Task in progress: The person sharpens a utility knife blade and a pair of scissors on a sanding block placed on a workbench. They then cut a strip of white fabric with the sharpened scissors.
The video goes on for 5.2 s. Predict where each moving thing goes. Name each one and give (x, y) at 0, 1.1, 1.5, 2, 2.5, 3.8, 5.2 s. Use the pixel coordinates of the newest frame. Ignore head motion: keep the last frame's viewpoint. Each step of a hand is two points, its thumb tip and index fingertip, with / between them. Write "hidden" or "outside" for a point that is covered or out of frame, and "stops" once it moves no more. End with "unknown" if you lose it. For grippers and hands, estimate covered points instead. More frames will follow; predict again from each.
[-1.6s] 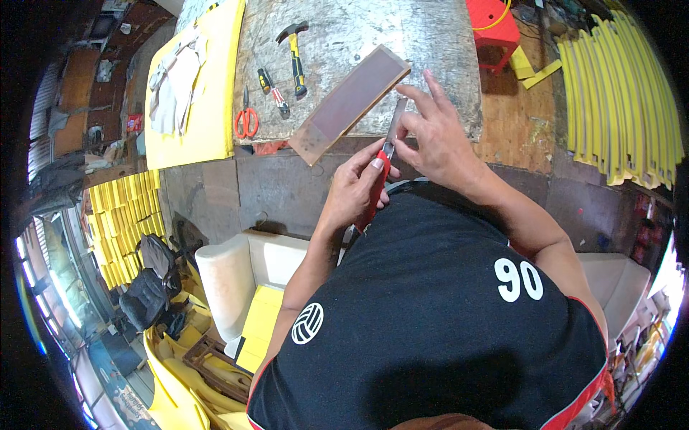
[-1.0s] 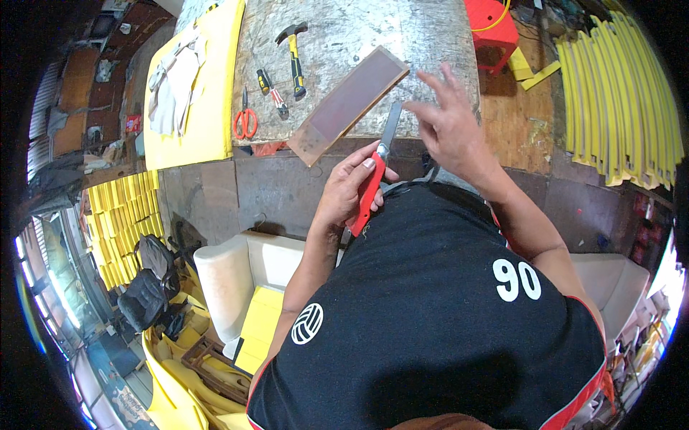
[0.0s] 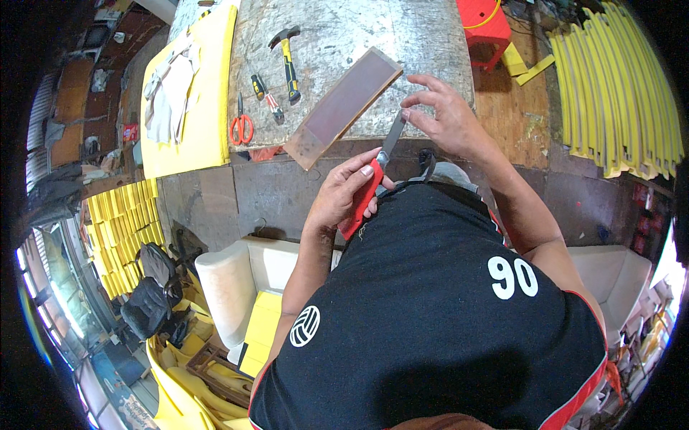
red utility knife: (374, 177) (378, 180) (354, 168) (357, 151) (390, 110) (372, 115) (372, 110)
left hand: (371, 168)/(380, 151) (375, 170)/(381, 151) (343, 154)/(352, 139) (349, 136)/(342, 127) (340, 133)/(317, 120) (364, 123)/(362, 98) (363, 114)/(360, 86)
right hand: (409, 114)/(410, 108) (431, 89)/(436, 72) (474, 109)/(480, 111) (412, 148)/(409, 127) (401, 132)/(399, 128) (378, 128)/(382, 117) (378, 126)/(384, 113)

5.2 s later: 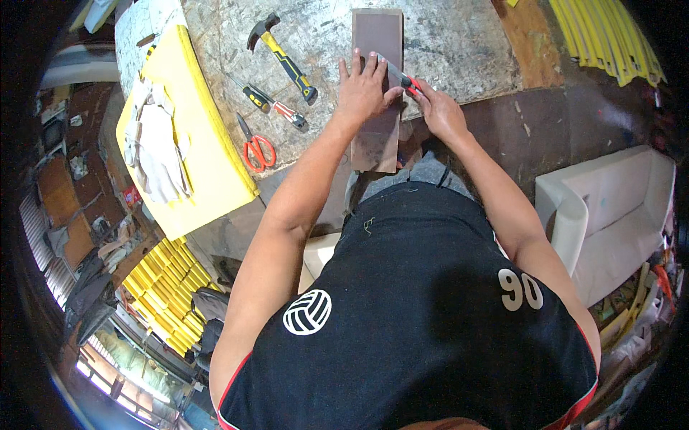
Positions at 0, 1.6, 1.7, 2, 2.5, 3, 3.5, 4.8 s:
red utility knife: (407, 82) (408, 74) (407, 73) (411, 95) (408, 80) (406, 93) (415, 123) (407, 85)
left hand: (399, 90)/(383, 58) (388, 84)/(377, 55) (389, 84)/(377, 56) (395, 104)/(380, 71) (394, 89)/(379, 58) (397, 107)/(380, 74) (400, 128)/(384, 93) (398, 96)/(384, 64)
right hand: (421, 99)/(420, 82) (427, 96)/(410, 77) (426, 97)/(410, 78) (429, 112)/(411, 93) (428, 104)/(411, 84) (426, 118)/(413, 99) (432, 138)/(417, 117) (417, 101)/(425, 106)

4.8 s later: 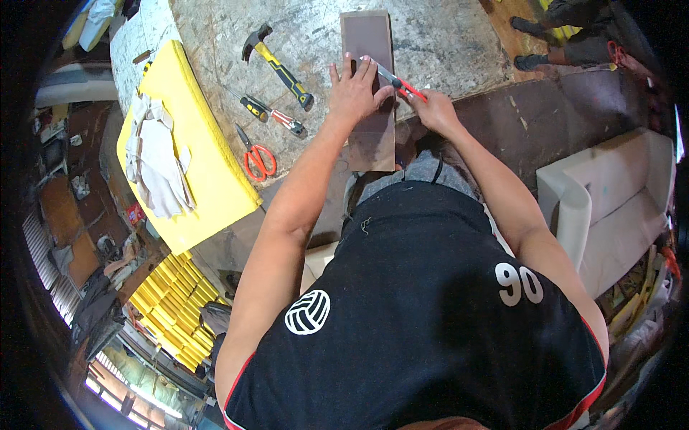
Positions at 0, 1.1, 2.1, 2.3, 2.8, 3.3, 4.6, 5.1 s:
red utility knife: (401, 86) (412, 108) (405, 105) (400, 83) (400, 90) (402, 100) (404, 99) (379, 138)
left hand: (392, 97)/(376, 67) (401, 110)/(383, 78) (390, 113)/(379, 82) (387, 99)/(372, 66) (393, 103)/(376, 71) (381, 96)/(366, 70) (335, 82)/(342, 71) (320, 118)/(331, 115)
right hand: (412, 100)/(420, 105) (421, 116)/(428, 119) (422, 123)/(413, 103) (417, 107)/(409, 87) (420, 116)/(412, 96) (420, 105)/(413, 111) (423, 109)/(407, 123) (395, 147)/(391, 156)

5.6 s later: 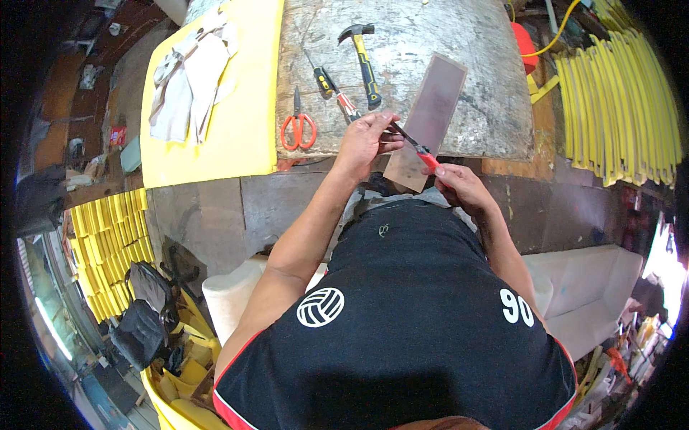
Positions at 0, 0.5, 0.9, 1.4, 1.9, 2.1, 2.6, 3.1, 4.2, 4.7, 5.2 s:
red utility knife: (424, 156) (422, 154) (438, 146) (456, 148) (455, 134) (451, 166) (458, 175) (448, 156) (427, 146) (423, 173) (424, 178)
left hand: (386, 112)/(398, 120) (377, 111)/(393, 117) (379, 147)/(382, 149) (433, 148)/(431, 123) (439, 137)/(441, 112) (432, 166)/(438, 140) (437, 170)/(438, 141) (437, 148)/(437, 122) (421, 145)/(435, 150) (408, 157)/(427, 180) (405, 161)/(431, 173)
right hand: (437, 168)/(428, 180) (436, 166)/(426, 174) (448, 162)/(450, 157) (459, 168)/(463, 150) (458, 156)/(461, 139) (455, 183)/(458, 166) (463, 191)/(464, 174) (451, 170)/(446, 167) (436, 140)/(440, 137) (430, 160)/(432, 152) (426, 199)/(423, 186)

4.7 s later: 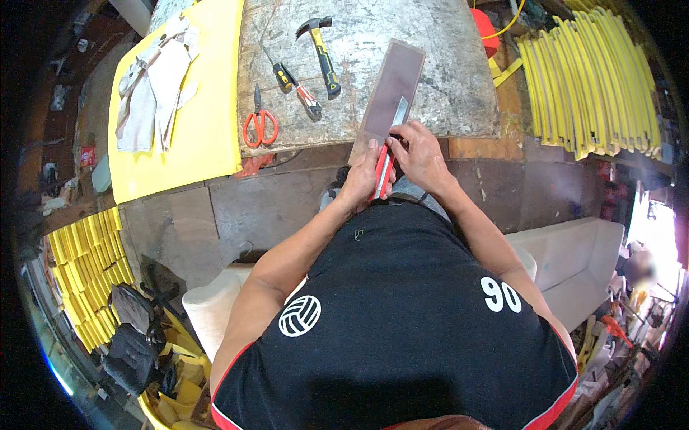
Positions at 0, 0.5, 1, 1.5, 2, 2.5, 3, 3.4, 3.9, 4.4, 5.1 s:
red utility knife: (386, 154) (388, 158) (401, 162) (367, 141) (285, 102) (296, 57) (303, 58) stops
orange-handled scissors: (259, 118) (259, 118) (259, 118) (259, 118) (259, 118) (270, 121) (273, 128) (336, 119) (422, 131) (464, 146) (432, 139)
left hand: (370, 139)/(392, 161) (368, 145)/(395, 155) (376, 150)/(393, 153) (364, 140)/(370, 138) (286, 104)/(290, 99) (273, 109)/(262, 102) (272, 112)/(270, 107) (321, 112)/(328, 116) (412, 131)/(412, 120) (397, 134)/(393, 121) (389, 149)/(389, 113)
right hand: (393, 140)/(395, 132) (392, 180)/(388, 166) (410, 195)/(404, 182) (374, 167)/(376, 167) (294, 125)/(295, 127) (300, 67)/(310, 60) (291, 142)/(302, 131) (372, 115)/(374, 114) (416, 114)/(403, 127) (449, 147)/(452, 146) (423, 153)/(429, 149)

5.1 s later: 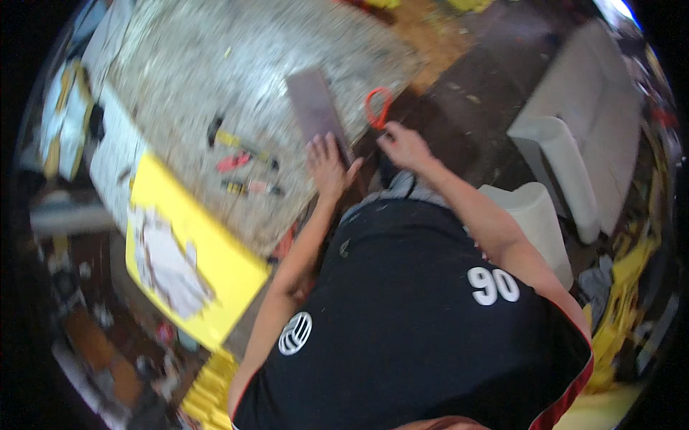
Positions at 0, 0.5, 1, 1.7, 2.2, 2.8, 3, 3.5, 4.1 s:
orange-handled scissors: (380, 123) (364, 146) (362, 148) (352, 141) (353, 144) (364, 160) (358, 151) (357, 148) (362, 131)
left hand: (358, 159)/(330, 134) (360, 171)/(342, 148) (359, 164)/(342, 140) (354, 157)/(335, 134) (356, 160)/(335, 135) (362, 174)/(344, 147) (359, 163)/(340, 138) (355, 160)/(338, 135) (346, 145)/(330, 122)
right hand: (383, 140)/(386, 130) (372, 155)/(372, 149) (367, 155)/(368, 148) (360, 148)/(362, 143) (360, 152)/(362, 147) (368, 167)/(367, 162) (365, 158)/(364, 153) (362, 156)/(363, 153) (366, 138)/(370, 133)

